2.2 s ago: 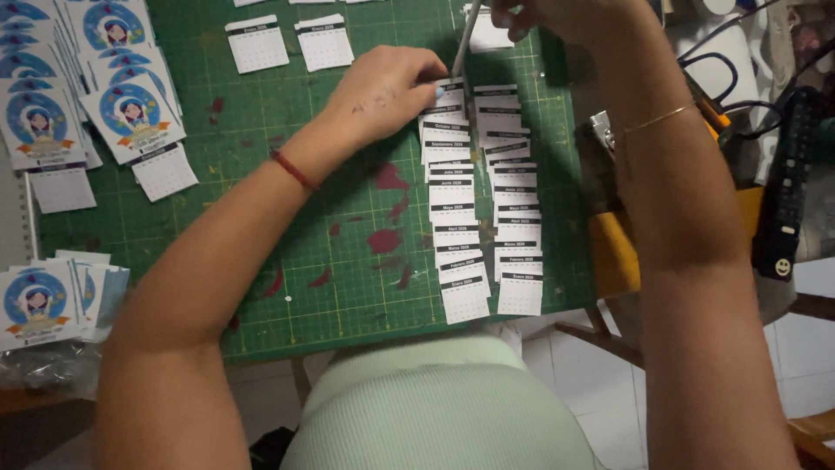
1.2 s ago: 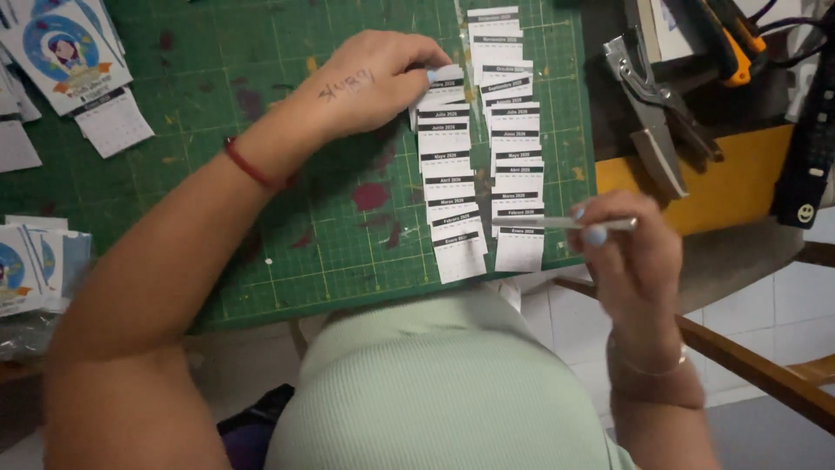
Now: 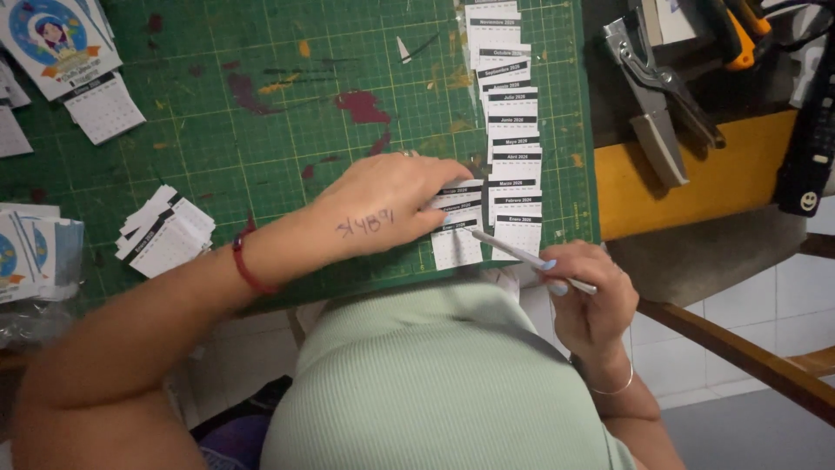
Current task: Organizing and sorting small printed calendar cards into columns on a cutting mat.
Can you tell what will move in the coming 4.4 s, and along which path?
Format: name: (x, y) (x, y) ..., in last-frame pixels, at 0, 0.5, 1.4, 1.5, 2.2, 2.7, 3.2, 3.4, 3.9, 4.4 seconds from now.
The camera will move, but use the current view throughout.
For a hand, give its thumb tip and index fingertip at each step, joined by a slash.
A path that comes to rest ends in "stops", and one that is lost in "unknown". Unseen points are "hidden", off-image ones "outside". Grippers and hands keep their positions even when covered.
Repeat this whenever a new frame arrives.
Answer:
silver craft knife: (530, 260) (547, 276) (470, 194) (460, 196) (470, 186) (459, 192) (454, 185) (454, 184) (535, 184) (579, 199)
set of small calendar cards: (457, 223) (460, 222) (436, 138) (432, 135) (430, 129) (430, 129) (429, 130) (432, 132) outside outside
left hand: (443, 214)/(460, 180) (439, 218)/(461, 186) (403, 152)/(421, 127) (403, 150)/(421, 126) (411, 142)/(425, 116) (409, 140)/(418, 127) (406, 134)/(409, 132) (405, 125)/(403, 130) outside outside
right hand: (555, 280)/(544, 267) (579, 305)/(570, 289) (483, 234)/(459, 222) (476, 237)/(455, 222) (482, 247)/(459, 230) (464, 238)/(445, 222) (468, 247)/(447, 231) (471, 246)/(447, 229) (540, 243)/(540, 235) (578, 241)/(579, 237)

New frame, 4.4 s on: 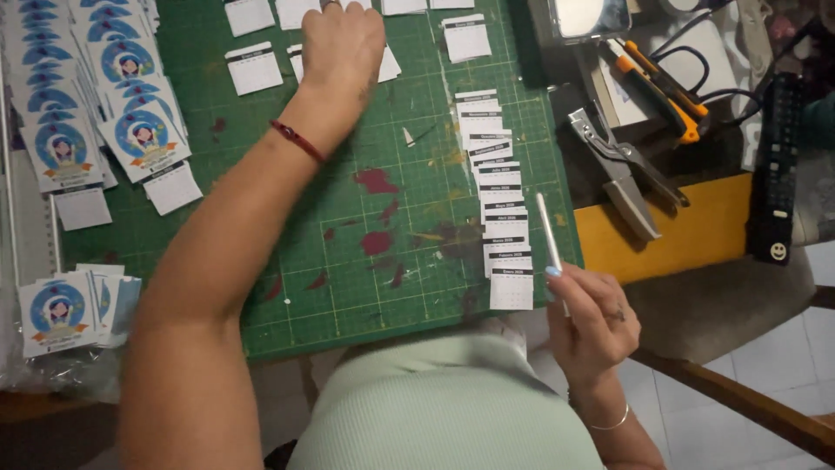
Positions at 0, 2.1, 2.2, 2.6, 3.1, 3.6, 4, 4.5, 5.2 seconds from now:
silver craft knife: (551, 245) hidden hidden (602, 283) (578, 284) (584, 285) (624, 301) (449, 186) (413, 204)
set of small calendar cards: (386, 63) (367, 74) stops
set of small calendar cards: (498, 200) (494, 208) (496, 216) (504, 236) (510, 253) (515, 268) (501, 215) (393, 154) (388, 149)
left hand: (351, 51)/(365, 46) (474, 119)/(486, 113) (478, 128)/(492, 125) (495, 168)/(512, 165) (495, 228)/(516, 215) (498, 272)/(510, 244) (461, 209)/(488, 195) (378, 166)/(387, 141) (390, 164)/(391, 132)

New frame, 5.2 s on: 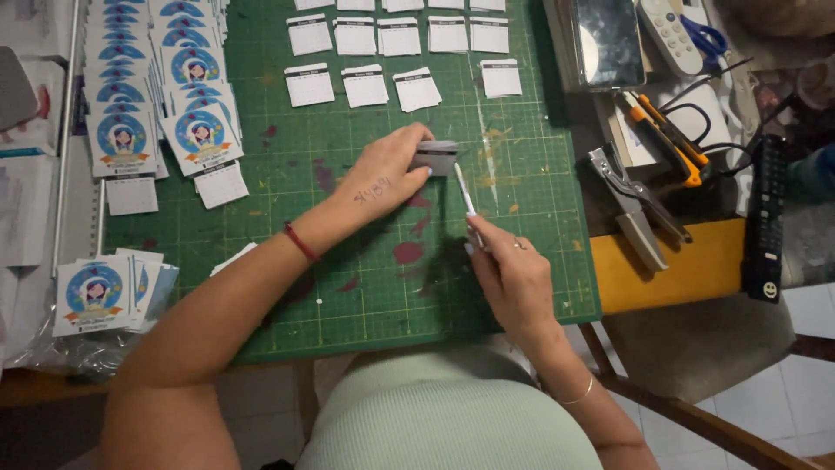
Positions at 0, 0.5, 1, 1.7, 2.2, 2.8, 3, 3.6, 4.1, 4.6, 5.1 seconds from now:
silver craft knife: (467, 201) (452, 184) (473, 182) (458, 197) (527, 190) (537, 201) stops
set of small calendar cards: (437, 157) (433, 163) (435, 171) (436, 176) (438, 174) (447, 232) (441, 239) (439, 237) (433, 239) (442, 243) (442, 240)
left hand: (428, 174)/(432, 145) (421, 177)/(426, 154) (420, 183)/(428, 164) (423, 183)/(434, 158) (422, 180)/(432, 160) (425, 235)/(430, 233) (418, 246)/(426, 232) (413, 248)/(422, 239) (415, 248)/(420, 242) stops
right hand: (475, 248)/(469, 215) (469, 241)/(457, 214) (483, 245)/(479, 214) (462, 253)/(460, 225) (521, 239)/(524, 212) (464, 238)/(456, 226) (464, 240)/(456, 232) (463, 242)/(458, 225) (460, 244)/(443, 219) (467, 246)/(459, 223) (468, 244)/(456, 235)

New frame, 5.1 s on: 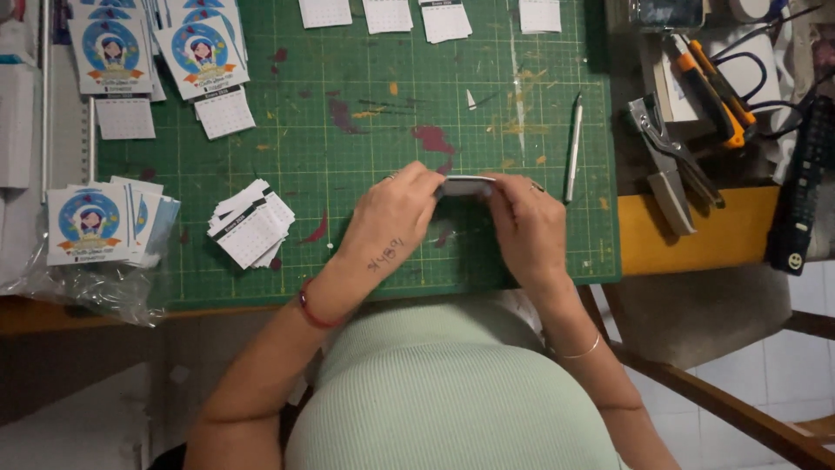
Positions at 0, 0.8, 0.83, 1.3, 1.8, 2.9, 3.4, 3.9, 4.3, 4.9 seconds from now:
set of small calendar cards: (466, 187) (464, 197) (463, 196) (466, 191) (475, 204) (472, 223) (471, 233) (470, 216) (468, 202) (461, 192)
left hand: (432, 193)/(439, 191) (432, 201)/(446, 182) (433, 201)/(447, 183) (432, 198)/(448, 186) (442, 205)/(455, 201) (457, 212)/(471, 210) (466, 213)/(478, 217) (448, 209)/(457, 208) (439, 201)/(451, 197) (429, 198)/(442, 191)
right hand: (493, 192)/(482, 182) (489, 204)/(482, 195) (486, 206)/(479, 195) (488, 201)/(482, 179) (495, 204)/(487, 199) (493, 219)/(480, 225) (489, 222)/(478, 228) (494, 220)/(483, 217) (495, 211)/(485, 205) (487, 198)/(477, 186)

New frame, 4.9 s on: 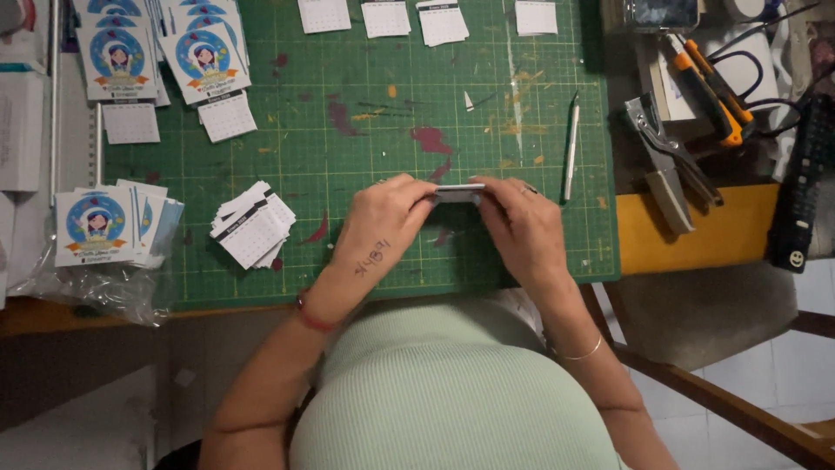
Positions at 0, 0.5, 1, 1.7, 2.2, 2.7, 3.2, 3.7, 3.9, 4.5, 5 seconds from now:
set of small calendar cards: (458, 193) (459, 194) (453, 192) (440, 214) (447, 208) stops
single small calendar card: hidden hidden hidden hidden (430, 215) (235, 209) (238, 231) stops
single small calendar card: hidden hidden hidden hidden hidden hidden hidden (224, 250) (224, 250) (213, 239) (197, 222)
left hand: (427, 199)/(439, 193) (429, 203)/(438, 195) (425, 203)/(433, 197) (419, 223)/(415, 217) (407, 211)/(414, 211) (217, 243)/(206, 201) (247, 258)/(243, 223) (206, 255)/(182, 217) (223, 246)/(198, 226) (197, 241)/(194, 232) (165, 235)/(160, 231)
right hand: (484, 199)/(474, 187) (482, 201)/(476, 192) (480, 199)/(471, 193) (455, 215)/(450, 223) (463, 213)/(456, 222) (464, 207)/(461, 212) (463, 209)/(461, 219) stops

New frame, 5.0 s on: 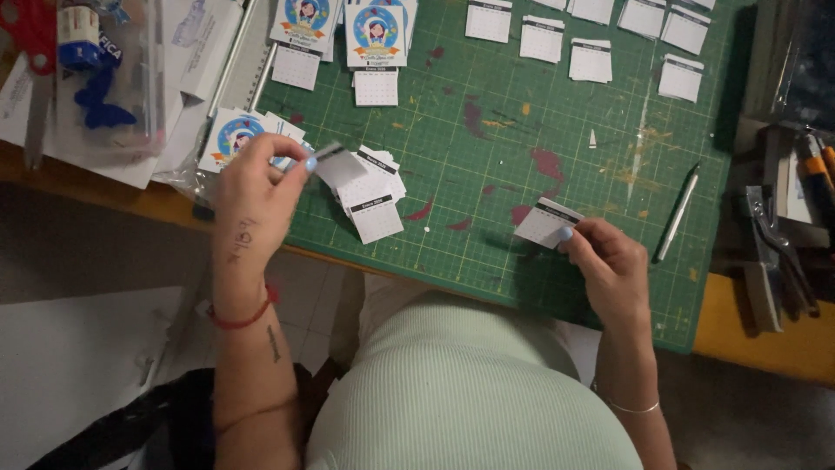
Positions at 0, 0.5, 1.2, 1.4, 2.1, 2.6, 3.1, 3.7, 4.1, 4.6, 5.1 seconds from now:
set of small calendar cards: (548, 223) (546, 221) (533, 226) (534, 229) (529, 232) (530, 232) (527, 231) (526, 231) (531, 227) (547, 223) (550, 221)
single small calendar card: (377, 219) (377, 219) (377, 219) (377, 219) (383, 217) (372, 232) (377, 183) (397, 185) stops
single small calendar card: (337, 164) (425, 195) (527, 232) (531, 236) hidden hidden hidden hidden hidden hidden hidden
left hand: (303, 167)/(301, 163) (394, 188)/(408, 174) (514, 221)/(528, 209) (516, 225)/(524, 216) (379, 229)/(370, 192) (362, 221)/(360, 213) (364, 165)/(359, 144) (389, 168)/(376, 121) (416, 171)/(408, 120) (522, 224)/(533, 215) (520, 224)/(531, 220)
right hand: (569, 235)/(561, 240) (565, 229)/(559, 232) (550, 241)/(546, 237) (542, 252)/(548, 228) (552, 241)/(545, 231) (553, 241)/(546, 232) (554, 237)/(546, 229) (552, 239)/(544, 230) (555, 237)/(548, 229) (564, 237)/(566, 216) (570, 235)/(566, 226)

